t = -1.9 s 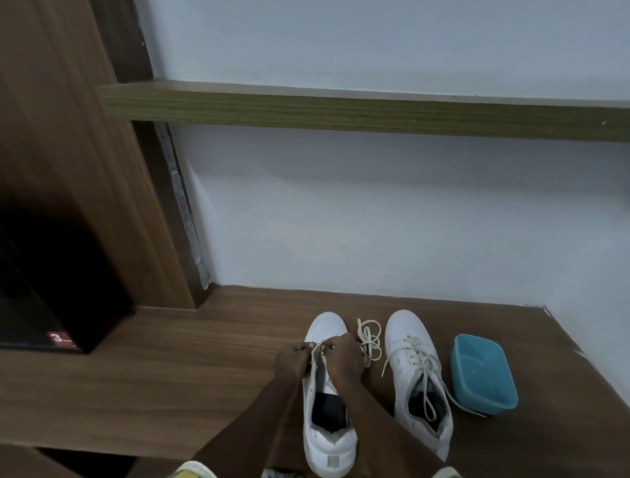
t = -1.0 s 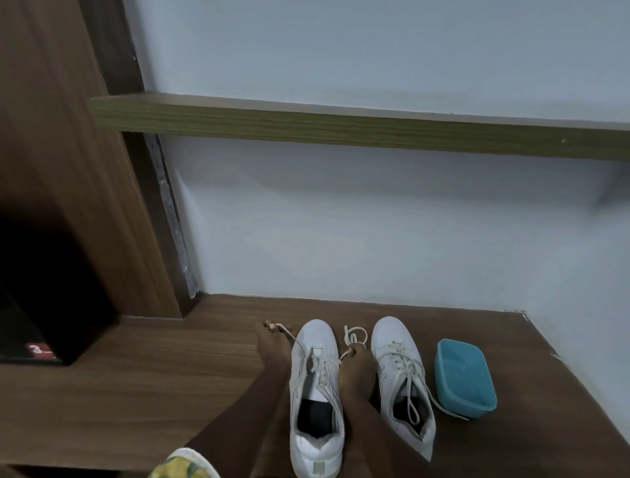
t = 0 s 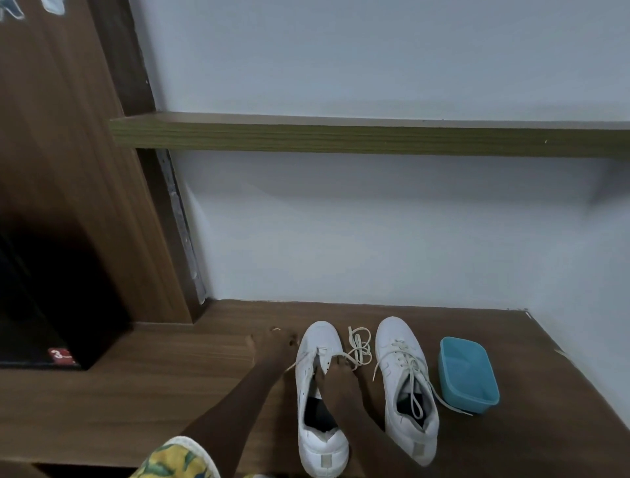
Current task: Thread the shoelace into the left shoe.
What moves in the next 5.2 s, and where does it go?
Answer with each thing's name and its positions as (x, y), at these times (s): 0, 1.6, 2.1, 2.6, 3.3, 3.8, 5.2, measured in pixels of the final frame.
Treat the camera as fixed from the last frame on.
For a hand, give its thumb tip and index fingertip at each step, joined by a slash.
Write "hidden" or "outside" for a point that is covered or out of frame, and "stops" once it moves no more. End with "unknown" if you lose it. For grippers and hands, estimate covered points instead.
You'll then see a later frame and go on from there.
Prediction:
white shoelace: (340, 354) hidden (322, 349) (325, 349) (326, 350) (335, 348) (350, 251)
right hand: (319, 358)/(334, 352) (322, 359)/(323, 354) (328, 360)/(326, 363) (328, 351)/(332, 348) (358, 339)/(359, 337) (406, 288)/(407, 287) outside

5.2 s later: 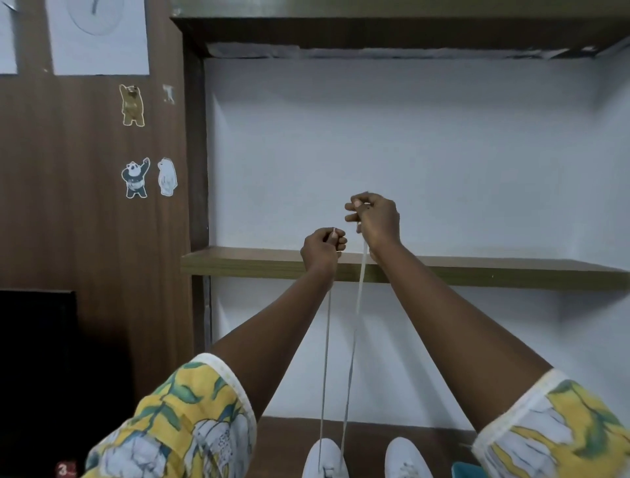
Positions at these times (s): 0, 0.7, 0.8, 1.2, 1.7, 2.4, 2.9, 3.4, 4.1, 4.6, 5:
white shoelace: (352, 360) (344, 393) (346, 402) (340, 424) (333, 424) (322, 425) (331, 422) (362, 402) (343, 394) (347, 337) (347, 307)
white sneaker: (326, 465) (326, 465) (326, 465) (326, 465) (326, 465) (326, 465) (326, 465) (326, 465) (326, 465) (326, 465) outside
left hand: (329, 236)/(343, 235) (348, 296)/(352, 295) (348, 312)/(355, 311) (344, 328)/(349, 327) (335, 333)/(345, 328) (339, 333)/(335, 330) (343, 336)/(350, 344) (309, 461)/(308, 475) (304, 450)/(313, 451) (312, 424)/(319, 422) (328, 448)/(322, 441)
right hand: (362, 203)/(352, 202) (365, 277)/(367, 283) (370, 293)/(370, 298) (361, 320)/(362, 324) (350, 355)/(348, 361) (347, 332)/(346, 320) (350, 324)/(347, 321) (353, 277)/(350, 276) (352, 292)/(349, 290) (361, 226)/(356, 224) (375, 193)/(366, 189)

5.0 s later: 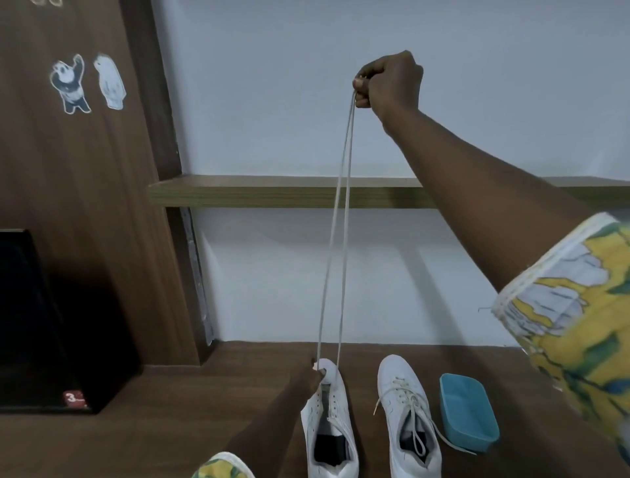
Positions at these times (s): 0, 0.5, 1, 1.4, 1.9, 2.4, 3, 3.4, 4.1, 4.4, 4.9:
white shoelace: (343, 237) (340, 240) (338, 243) (336, 246) (333, 249) (327, 244) (331, 245) (329, 245) (324, 261) (335, 262) (346, 297)
white sneaker: (329, 427) (328, 400) (326, 367) stops

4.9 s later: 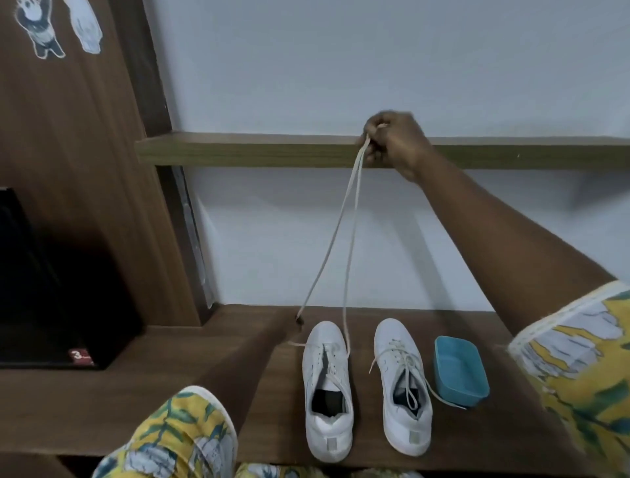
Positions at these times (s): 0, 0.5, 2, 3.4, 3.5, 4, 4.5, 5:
white shoelace: (345, 261) (361, 339) (367, 345) (316, 352) (315, 352) (317, 353) (325, 350) (302, 357)
left hand: (297, 328)/(299, 331) (294, 318)/(302, 328) (333, 347)/(340, 344) (310, 357)/(307, 367) (309, 357)/(307, 368) (310, 358)/(310, 358) (281, 350)/(284, 346) (238, 387)/(239, 391)
right hand: (371, 132)/(365, 137) (359, 253)/(350, 262) (384, 251)/(382, 250) (326, 351)/(323, 355) (326, 349)/(323, 354) (325, 354)/(317, 355) (323, 374)/(334, 376) (317, 376)/(341, 348)

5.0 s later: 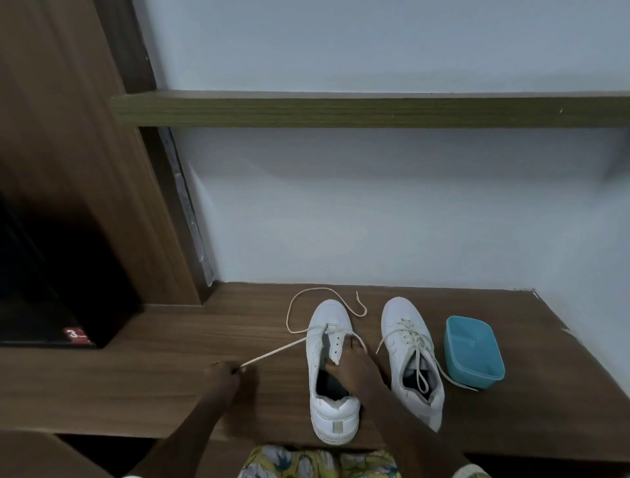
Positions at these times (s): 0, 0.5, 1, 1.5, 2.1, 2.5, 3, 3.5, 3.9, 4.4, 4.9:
white shoelace: (305, 337) (305, 333) (303, 329) (295, 331) (322, 332) (303, 330) (290, 331) (308, 330) (321, 330) (319, 331) (303, 330)
left hand: (239, 368)/(241, 371) (295, 336)/(297, 331) (296, 325)/(296, 329) (264, 332)/(267, 331) (318, 332)/(321, 329) (291, 329)/(291, 330) (266, 334)/(267, 332) (317, 332)/(319, 330) (309, 345)/(308, 345) (297, 361)/(306, 349) (297, 350)/(307, 345)
right hand: (321, 357)/(347, 328) (323, 353)/(353, 331) (324, 358)/(357, 323) (338, 346)/(348, 363) (353, 333)/(341, 329) (342, 338)/(350, 351) (330, 342)/(341, 342) (333, 335)/(335, 323) (336, 329)/(334, 329) (334, 332)/(336, 334) (329, 340)/(339, 328)

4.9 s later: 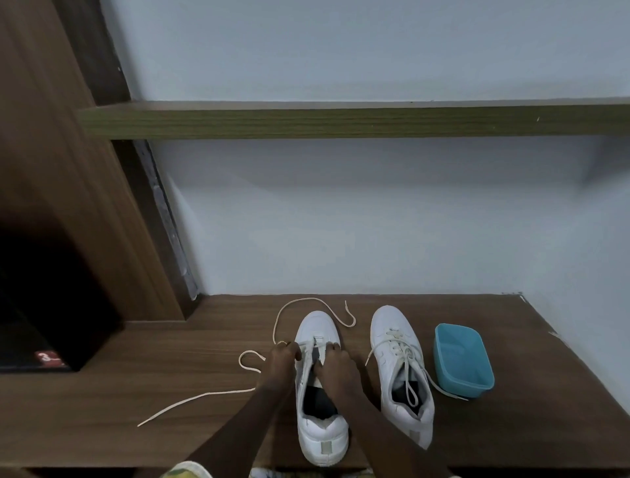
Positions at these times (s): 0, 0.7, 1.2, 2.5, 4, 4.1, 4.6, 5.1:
white shoelace: (290, 344) (278, 348) (287, 336) (292, 349) (277, 348) (279, 348) (283, 346) (282, 356)
left hand: (284, 365)/(295, 360) (298, 350)/(298, 351) (306, 337)/(301, 343) (302, 303)/(300, 306) (291, 278)/(289, 279) (288, 276)/(285, 275) (284, 263)/(286, 257) (289, 257)/(293, 257)
right hand: (316, 354)/(327, 340) (316, 359)/(326, 339) (315, 363)/(327, 340) (300, 329)/(296, 334) (290, 312)/(283, 315) (286, 322)/(281, 326) (295, 367)/(286, 367) (291, 380)/(285, 379)

